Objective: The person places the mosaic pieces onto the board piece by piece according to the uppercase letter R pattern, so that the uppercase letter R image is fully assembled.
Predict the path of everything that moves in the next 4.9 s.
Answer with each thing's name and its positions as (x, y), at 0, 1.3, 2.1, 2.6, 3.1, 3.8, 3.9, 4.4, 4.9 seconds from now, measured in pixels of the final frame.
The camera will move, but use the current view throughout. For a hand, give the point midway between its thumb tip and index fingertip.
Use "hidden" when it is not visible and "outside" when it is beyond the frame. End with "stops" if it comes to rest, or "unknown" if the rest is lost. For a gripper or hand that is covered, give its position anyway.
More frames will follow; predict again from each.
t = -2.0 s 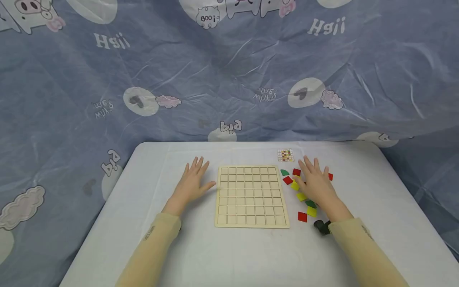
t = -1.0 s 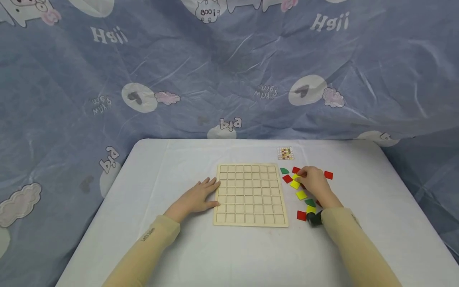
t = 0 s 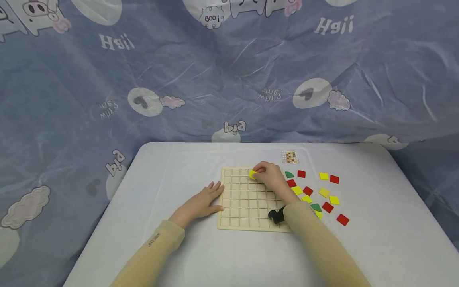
yellow square tile: (252, 174) (244, 179) stops
red square tile: (291, 183) (291, 183) (293, 182) (263, 174) (252, 179) stops
right hand: (258, 174) (286, 177) (296, 186) (268, 174) (257, 176) (261, 174) (269, 172) (301, 189) (298, 195)

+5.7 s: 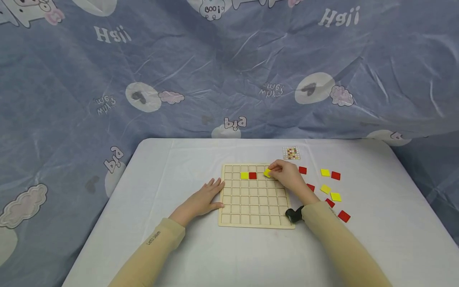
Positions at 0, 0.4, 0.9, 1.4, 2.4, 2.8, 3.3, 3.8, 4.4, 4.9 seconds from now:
green quarter-circle tile: (290, 171) (290, 171) (290, 171) (289, 170) (272, 173) (269, 175) stops
red square tile: (303, 171) (303, 171) (303, 171) (303, 171) (303, 171) (303, 171) (303, 171) (302, 170) (301, 174) (289, 172)
right hand: (274, 172) (267, 174) (273, 170) (294, 171) (278, 172) (274, 175) (278, 171) (304, 170) (306, 177) (295, 174)

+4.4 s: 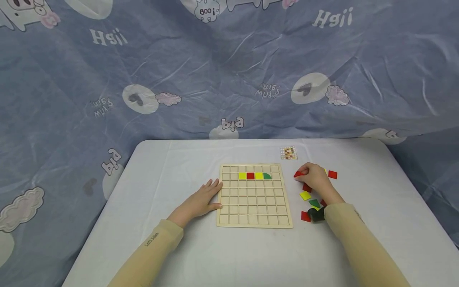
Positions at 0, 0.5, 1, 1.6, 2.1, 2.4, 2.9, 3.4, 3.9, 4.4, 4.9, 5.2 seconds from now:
red square tile: (298, 174) (286, 172) (270, 182) stops
green quarter-circle tile: (314, 203) (314, 203) (314, 203) (314, 203) (314, 203) (314, 202) (314, 202) (283, 189) (268, 191) stops
right hand: (303, 176) (292, 173) (275, 181) (276, 180) (307, 192) (317, 204) (316, 205) (288, 190) (273, 191) (279, 187) (308, 195) (311, 198)

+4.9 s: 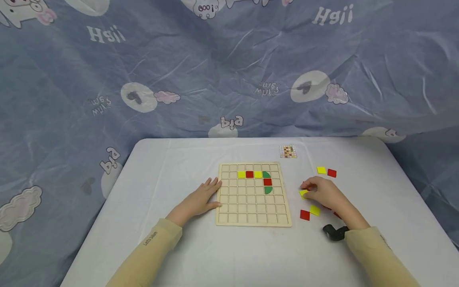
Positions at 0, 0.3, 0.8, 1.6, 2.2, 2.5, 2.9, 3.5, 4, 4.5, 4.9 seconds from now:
yellow square tile: (304, 193) (305, 195) (293, 187) (260, 190) stops
red square tile: (307, 186) (307, 186) (307, 186) (307, 186) (307, 186) (307, 185) (306, 184) (307, 184) (288, 181) (253, 188) (251, 190)
right hand: (307, 193) (310, 197) (298, 189) (265, 189) (266, 189) (287, 179) (309, 183) (310, 186) (293, 183) (259, 187) (256, 188)

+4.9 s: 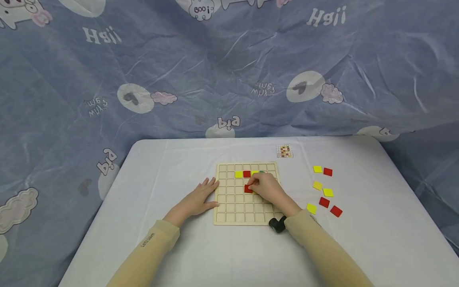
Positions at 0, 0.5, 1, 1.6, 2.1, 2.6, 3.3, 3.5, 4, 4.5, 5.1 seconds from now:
yellow square tile: (311, 208) (311, 208) (311, 208) (311, 208) (311, 208) (284, 194) (241, 189) stops
right hand: (253, 187) (256, 186) (291, 192) (314, 210) (314, 210) (288, 195) (245, 188) (243, 189) (247, 187) (288, 197) (304, 216)

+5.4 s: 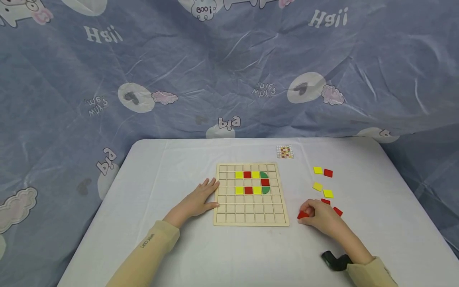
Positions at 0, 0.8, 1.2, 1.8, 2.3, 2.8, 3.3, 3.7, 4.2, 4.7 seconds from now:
red square tile: (303, 214) (257, 183) (241, 180) stops
red square tile: (326, 202) (326, 202) (326, 202) (326, 202) (326, 202) (325, 202) (325, 202) (325, 202) (316, 199) (267, 193)
right hand: (305, 218) (262, 184) (244, 180) (244, 182) (261, 179) (305, 192) (330, 205) (330, 205) (319, 202) (271, 196)

